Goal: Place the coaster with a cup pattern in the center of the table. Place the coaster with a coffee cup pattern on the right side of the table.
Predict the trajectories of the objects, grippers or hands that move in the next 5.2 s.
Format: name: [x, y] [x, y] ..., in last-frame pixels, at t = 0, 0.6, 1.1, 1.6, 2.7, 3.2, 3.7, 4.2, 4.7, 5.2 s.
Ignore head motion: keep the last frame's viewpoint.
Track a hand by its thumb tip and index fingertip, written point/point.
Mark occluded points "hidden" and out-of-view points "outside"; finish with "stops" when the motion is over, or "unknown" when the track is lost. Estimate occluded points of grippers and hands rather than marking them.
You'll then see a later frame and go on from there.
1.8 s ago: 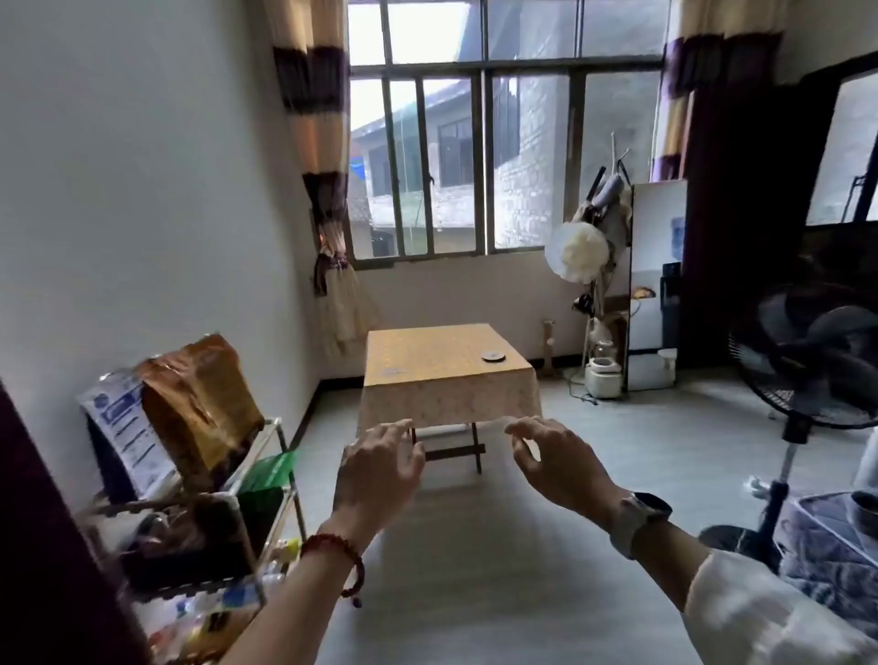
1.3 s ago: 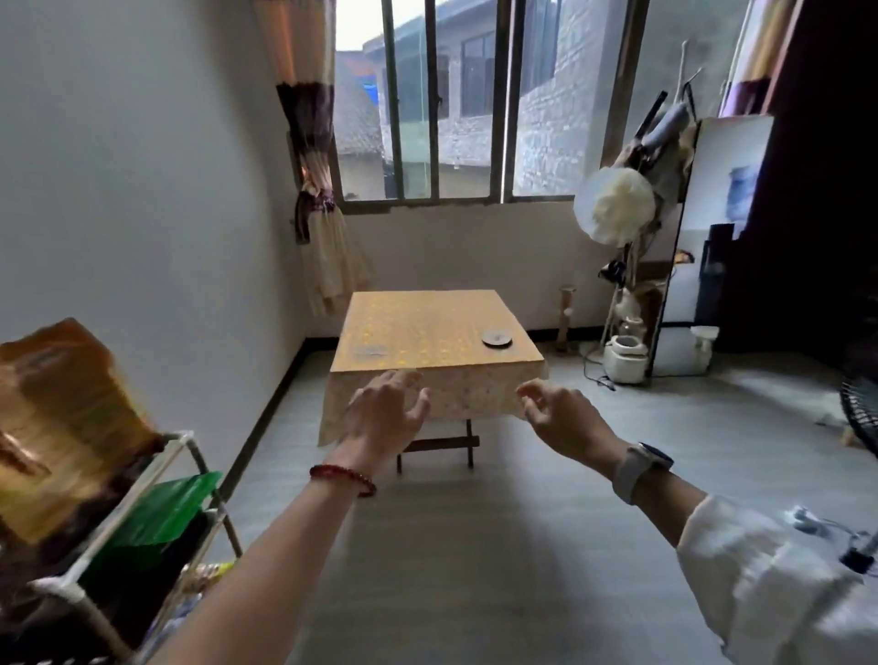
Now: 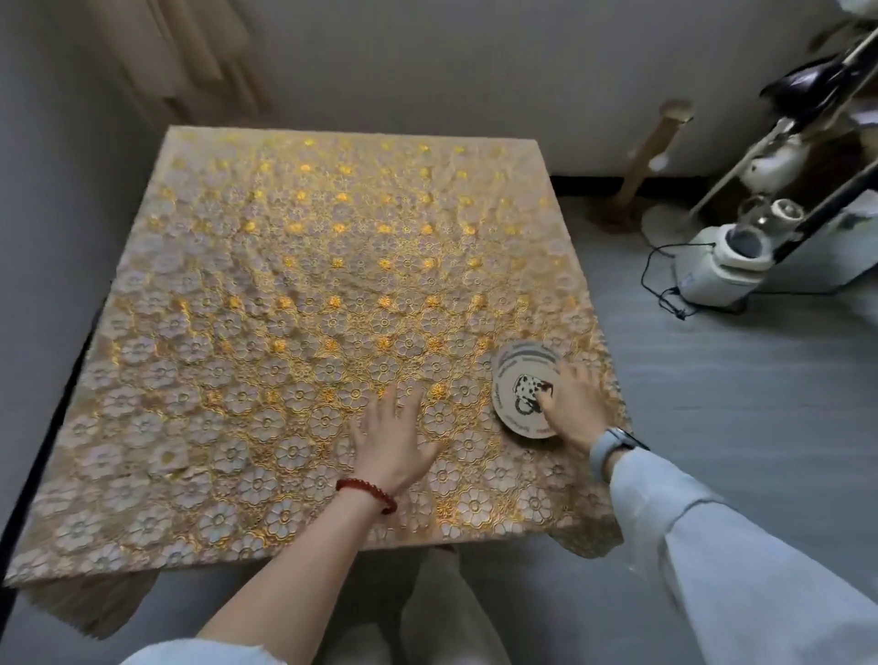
cream coaster with mug pattern: [530, 396] [527, 393] [388, 449] [392, 455] [381, 478] [378, 483] [354, 486] [353, 487] [349, 498] [349, 498]
left hand: [443, 437]/[418, 375] [436, 443]/[408, 383] [358, 478]/[350, 414] [372, 504]/[345, 430] [359, 519]/[333, 453] [354, 523]/[331, 456] [328, 526]/[305, 463] [328, 529]/[307, 469] [364, 490]/[346, 431] [390, 513]/[367, 431]
right hand: [535, 391]/[553, 367] [548, 378]/[556, 358] [396, 408]/[381, 374] [407, 446]/[420, 413] [400, 516]/[413, 453] [398, 522]/[412, 462] [378, 522]/[383, 467] [380, 519]/[383, 472] [501, 425]/[519, 390] [522, 396]/[540, 365]

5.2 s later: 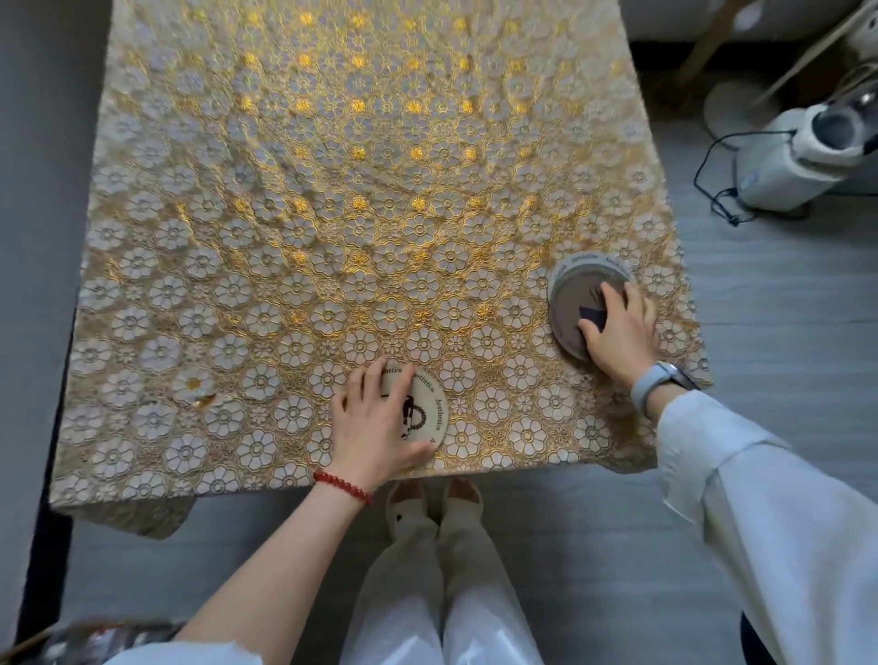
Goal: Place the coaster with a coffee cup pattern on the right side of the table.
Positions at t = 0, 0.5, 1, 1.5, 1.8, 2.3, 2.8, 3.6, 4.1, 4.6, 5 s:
brown coaster with coffee cup pattern: [591, 318] [599, 317] [799, 297] outside outside [686, 93] [642, 134] [635, 149] [626, 158] [620, 162] [614, 167]
left hand: [436, 443]/[408, 357] [486, 383]/[467, 310] [537, 318]/[512, 292] [772, 224]/[737, 221] [671, 197]/[641, 201] [657, 197]/[600, 203] [647, 192]/[594, 211] stops
right hand: [583, 318]/[605, 282] [594, 313]/[631, 273] [742, 275]/[727, 254] outside [801, 69]/[776, 81] [618, 101]/[596, 118] [592, 128]/[577, 144] [598, 136]/[566, 151] [632, 158]/[588, 150] stops

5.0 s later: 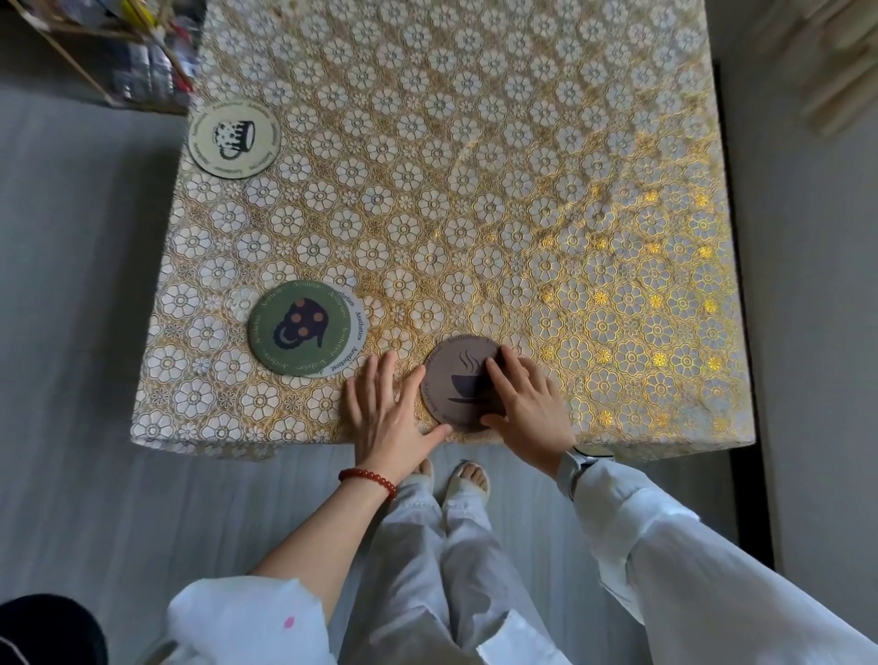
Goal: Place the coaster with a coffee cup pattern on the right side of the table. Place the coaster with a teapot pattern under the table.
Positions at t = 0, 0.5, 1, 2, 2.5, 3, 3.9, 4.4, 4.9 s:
green coaster with teapot pattern: [298, 328] [303, 328] [344, 326] outside outside [692, 127] [670, 158] [680, 160] [680, 160]
left hand: [448, 425]/[419, 362] [306, 321]/[265, 287] [334, 309]/[345, 293] outside [785, 178]/[751, 157] [676, 213]/[635, 210] [699, 192]/[655, 201] stops
right hand: [486, 414]/[491, 356] [424, 368]/[420, 340] [396, 329]/[392, 274] outside outside [719, 115]/[696, 95] [661, 126]/[645, 132] [673, 128]/[656, 130] [682, 131]/[645, 126]

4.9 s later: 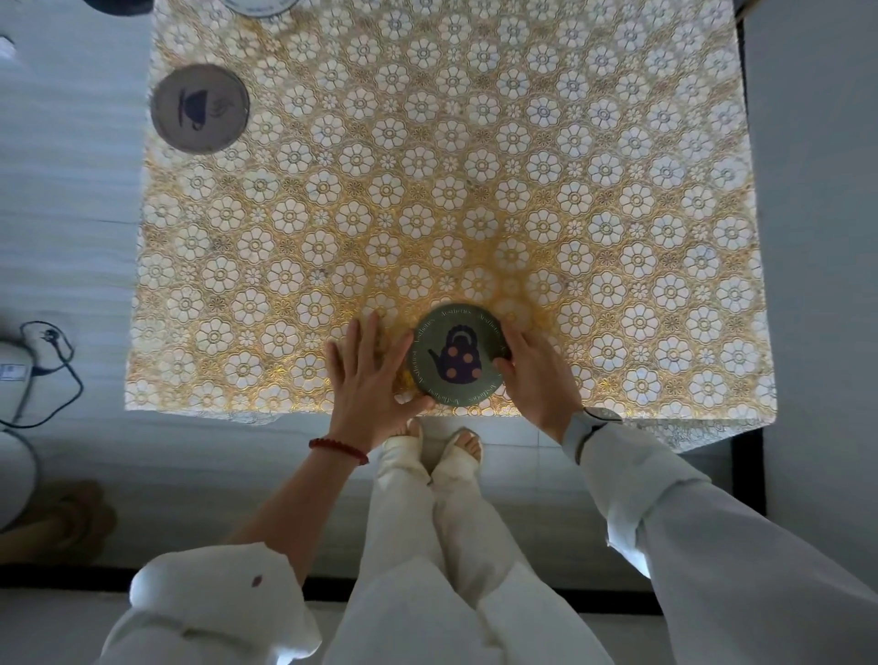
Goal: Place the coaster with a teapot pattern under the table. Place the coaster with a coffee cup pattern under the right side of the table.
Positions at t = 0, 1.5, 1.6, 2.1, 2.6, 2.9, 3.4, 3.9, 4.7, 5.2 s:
brown coaster with coffee cup pattern: [200, 108] [200, 108] [200, 108] [186, 101] [427, 171] [649, 259] [680, 289] [620, 174] [696, 104] [692, 109]
left hand: [431, 398]/[405, 328] [216, 237]/[182, 207] [217, 241]/[189, 217] [218, 244]/[187, 220] [346, 243]/[324, 212] [587, 267]/[565, 245] [654, 312]/[646, 297] [587, 203]/[587, 200] [693, 146]/[667, 147] [678, 152]/[651, 145]
right hand: [497, 355]/[503, 313] [236, 133]/[245, 118] [209, 107]/[246, 92] [221, 112]/[239, 84] [454, 153]/[447, 124] [692, 246]/[679, 223] [703, 248]/[675, 227] [649, 142]/[634, 136] [693, 63]/[663, 64] [692, 72]/[666, 72]

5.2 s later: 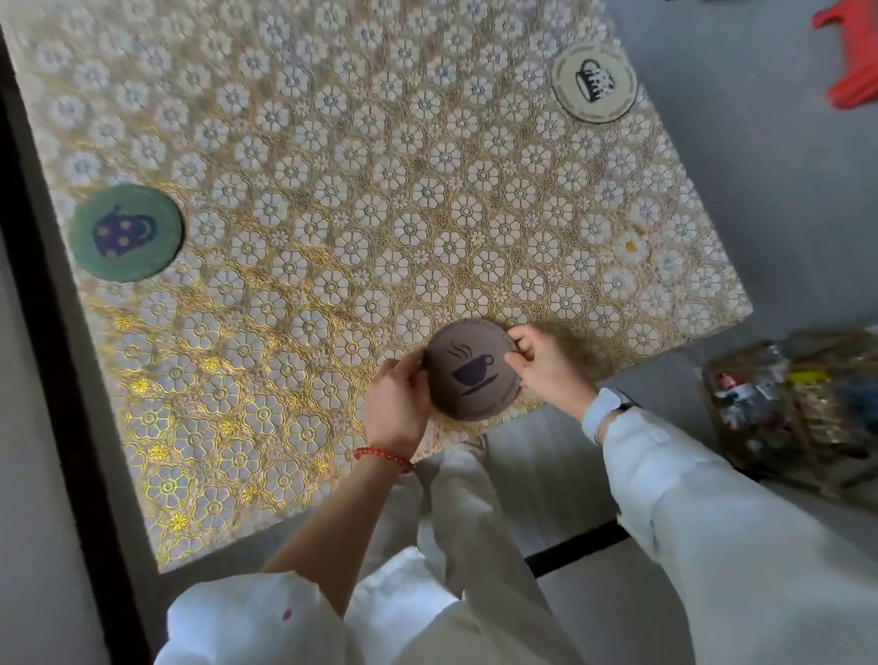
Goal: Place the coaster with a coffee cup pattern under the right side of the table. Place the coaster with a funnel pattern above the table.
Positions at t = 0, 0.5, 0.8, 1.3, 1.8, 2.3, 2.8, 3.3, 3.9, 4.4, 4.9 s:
left hand: [418, 369]/[424, 346] [415, 371]/[419, 346] [413, 371]/[416, 346] [410, 365]/[413, 342] [413, 361]/[407, 357] [397, 327]/[376, 309] [353, 56]/[318, 15] [357, 46]/outside [298, 6]/outside [298, 14]/outside [298, 17]/outside
right hand: [505, 351]/[506, 332] [502, 351]/[502, 334] [499, 353]/[500, 340] [497, 357]/[507, 349] [500, 354]/[508, 340] [490, 323]/[478, 306] outside outside outside outside outside

